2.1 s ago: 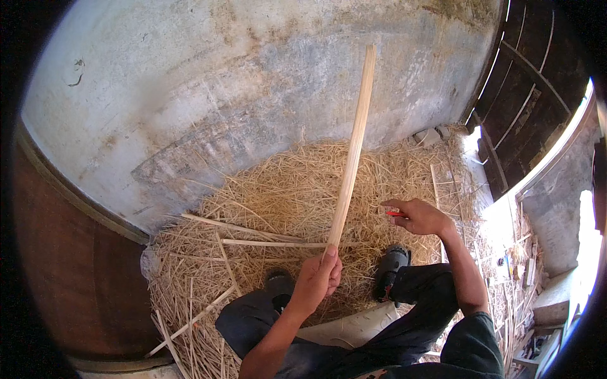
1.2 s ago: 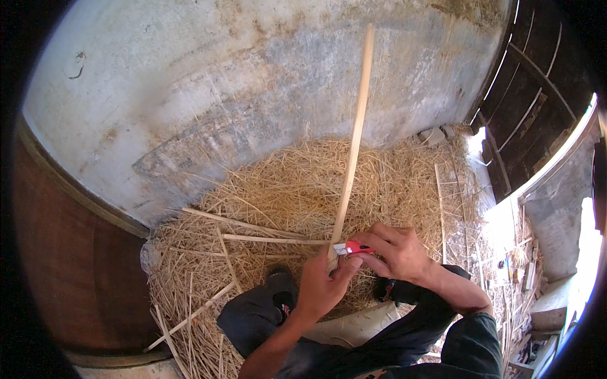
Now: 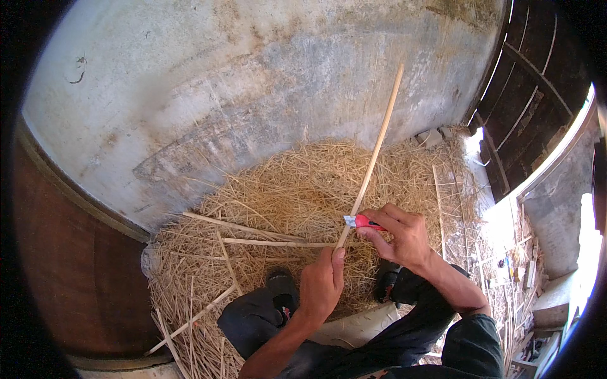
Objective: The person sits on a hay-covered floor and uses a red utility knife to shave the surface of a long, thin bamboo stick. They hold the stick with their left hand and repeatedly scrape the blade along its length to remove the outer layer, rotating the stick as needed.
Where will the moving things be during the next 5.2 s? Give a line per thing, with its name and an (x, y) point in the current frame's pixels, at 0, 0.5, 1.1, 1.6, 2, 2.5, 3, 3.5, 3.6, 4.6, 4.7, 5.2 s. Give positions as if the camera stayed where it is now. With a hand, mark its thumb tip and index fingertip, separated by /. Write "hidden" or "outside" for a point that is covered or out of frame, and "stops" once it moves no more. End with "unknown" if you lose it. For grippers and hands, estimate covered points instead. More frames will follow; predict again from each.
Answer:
long thin bamboo stick: (372, 167) (379, 183) (389, 167) (363, 164) (353, 161) (370, 175) (389, 188) (389, 189) (380, 184) (368, 172) (366, 173) (386, 194)
red utility knife: (366, 222) (427, 160) (399, 202) (376, 225) (356, 242) (380, 207) (414, 167) (406, 177) (400, 177) (364, 225) (362, 225) (414, 164)
left hand: (341, 252)/(336, 257) (340, 262)/(335, 266) (358, 257)/(349, 253) (358, 258)/(350, 259) (346, 252)/(347, 258) (350, 254)/(347, 267) (354, 265)/(359, 275) (353, 255)/(362, 273) (351, 254)/(359, 271) (343, 252)/(342, 268) (343, 252)/(342, 269) (350, 266)/(345, 278)
right hand: (364, 230)/(363, 217) (423, 161)/(420, 156) (375, 205)/(375, 200) (367, 234)/(370, 218) (355, 250)/(355, 234) (374, 213)/(374, 202) (406, 175)/(405, 163) (398, 185)/(394, 172) (399, 188)/(393, 176) (362, 235)/(360, 221) (361, 235)/(360, 220) (410, 165)/(410, 159)

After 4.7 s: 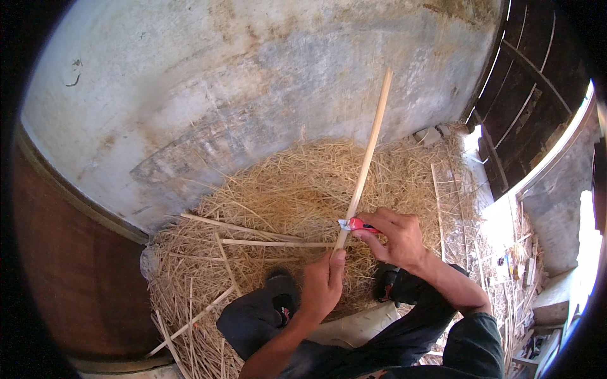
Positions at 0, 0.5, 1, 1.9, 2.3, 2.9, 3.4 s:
long thin bamboo stick: (364, 172) (384, 193) (388, 187) (358, 168) (353, 169) (359, 167) (363, 166)
red utility knife: (360, 226) (412, 163) (411, 185) (362, 234) (352, 242) (352, 241) (359, 234)
left hand: (341, 252)/(341, 269) (349, 266)/(344, 279) (347, 260)/(352, 282) (346, 249)/(355, 247) (341, 247)/(342, 251) (341, 247)/(341, 248) (342, 248)/(342, 254)
right hand: (359, 235)/(358, 220) (408, 164)/(409, 158) (398, 181)/(389, 178) (362, 243)/(359, 229) (352, 252)/(352, 237) (354, 249)/(354, 235) (357, 242)/(357, 228)

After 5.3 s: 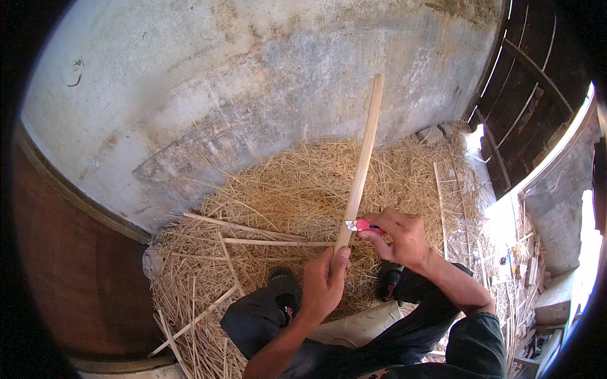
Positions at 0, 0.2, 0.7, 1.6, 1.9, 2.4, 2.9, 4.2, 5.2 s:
long thin bamboo stick: (361, 173) (364, 178) (369, 201) (350, 198) (354, 189) (351, 169) (361, 161) (365, 169) (390, 212)
red utility knife: (367, 226) (376, 214) (400, 175) (422, 190) (417, 161) (362, 235) (359, 236) (365, 224) (434, 137)
left hand: (346, 250)/(345, 265) (347, 255)/(344, 270) (349, 269)/(345, 281) (335, 261)/(339, 277) (343, 255)/(346, 264) (357, 245)/(357, 241) (348, 243)/(350, 248) (347, 248)/(347, 256) (356, 278)/(355, 281)
right hand: (364, 235)/(366, 222) (371, 224)/(373, 211) (394, 178)/(398, 171) (418, 191)/(423, 188) (414, 164)/(414, 162) (364, 242)/(363, 229) (360, 246)/(359, 232) (364, 232)/(364, 220) (431, 139)/(433, 137)

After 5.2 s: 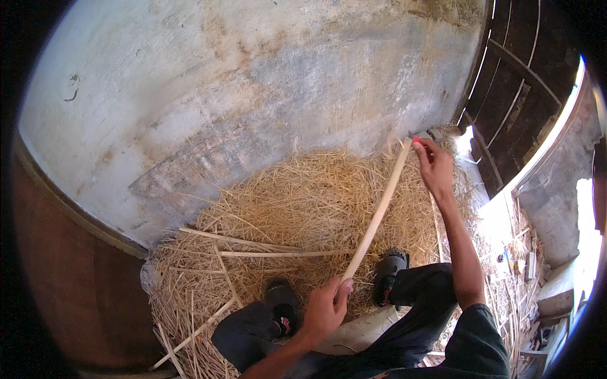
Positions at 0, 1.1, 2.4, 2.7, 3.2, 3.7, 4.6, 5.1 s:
long thin bamboo stick: (378, 218) (379, 183) (365, 161) (365, 173) (381, 196) (380, 188) (345, 178) (361, 185)
red utility knife: (418, 143) (399, 196) (352, 240) (359, 227) (420, 156) (393, 194) (346, 254) (365, 220)
left hand: (349, 283)/(348, 287) (354, 261)/(359, 260) (338, 257)/(332, 249) (337, 257)/(331, 255) (345, 269)/(339, 269) (363, 269)/(365, 258) (350, 256)/(347, 258) (347, 261)/(346, 265)
right hand: (416, 145)/(417, 143) (374, 198)/(376, 190) (352, 249)/(353, 234) (359, 235)/(357, 222) (418, 158)/(413, 153) (372, 202)/(371, 197) (352, 263)/(346, 246) (367, 222)/(365, 210)

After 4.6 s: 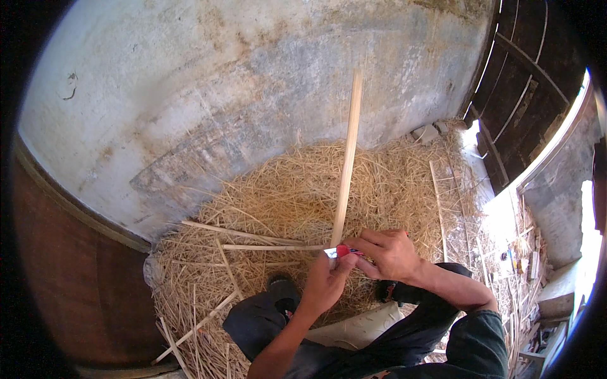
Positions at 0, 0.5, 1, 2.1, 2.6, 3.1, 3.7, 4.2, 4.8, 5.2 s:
long thin bamboo stick: (347, 172) (364, 180) (359, 191) (357, 175) (382, 210) (365, 205) (371, 203) (381, 212) (383, 201) (363, 175)
red utility knife: (347, 251) (368, 216) (383, 203) (353, 237) (415, 153) (414, 182) (397, 194) (422, 178) (422, 182) (373, 219)
left hand: (351, 254)/(349, 255) (348, 258)/(347, 262) (354, 263)/(348, 273) (342, 253)/(337, 254) (354, 276)/(348, 274) (343, 259)/(349, 282) (355, 256)/(368, 263) (355, 261)/(366, 265) (354, 261)/(358, 265) (343, 252)/(351, 258)
right hand: (353, 261)/(347, 243) (369, 219)/(368, 206) (377, 209)/(379, 201) (353, 245)/(352, 231) (413, 155)/(414, 150) (410, 166)/(406, 173) (373, 201)/(388, 190) (404, 174)/(416, 165) (405, 173)/(414, 168) (368, 227)/(368, 215)

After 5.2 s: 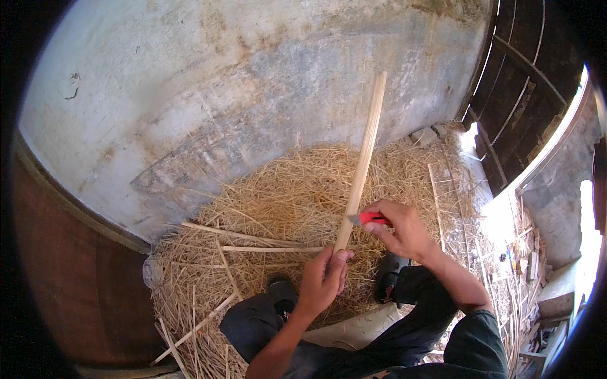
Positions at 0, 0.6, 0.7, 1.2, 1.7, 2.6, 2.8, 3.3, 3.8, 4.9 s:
long thin bamboo stick: (361, 175) (347, 171) (349, 169) (361, 181) (365, 191) (389, 219) (366, 213) (334, 190) (339, 178) (379, 211)
red utility knife: (372, 219) (346, 245) (346, 244) (377, 199) (391, 181) (426, 143) (424, 169) (380, 199) (347, 243) (426, 152)
left hand: (342, 251)/(350, 257) (333, 251)/(336, 253) (334, 249)/(336, 253) (344, 255)/(344, 263) (346, 260)/(343, 269) (352, 280)/(347, 289) (342, 273)/(341, 286) (334, 253)/(337, 266) (340, 247)/(344, 250) (354, 270)/(349, 284)
right hand: (366, 227)/(366, 215) (347, 254)/(347, 238) (347, 253)/(348, 238) (370, 205)/(375, 194) (386, 183)/(390, 175) (424, 143)/(427, 141) (417, 169)/(423, 169) (373, 204)/(373, 194) (350, 251)/(348, 240) (420, 153)/(417, 151)

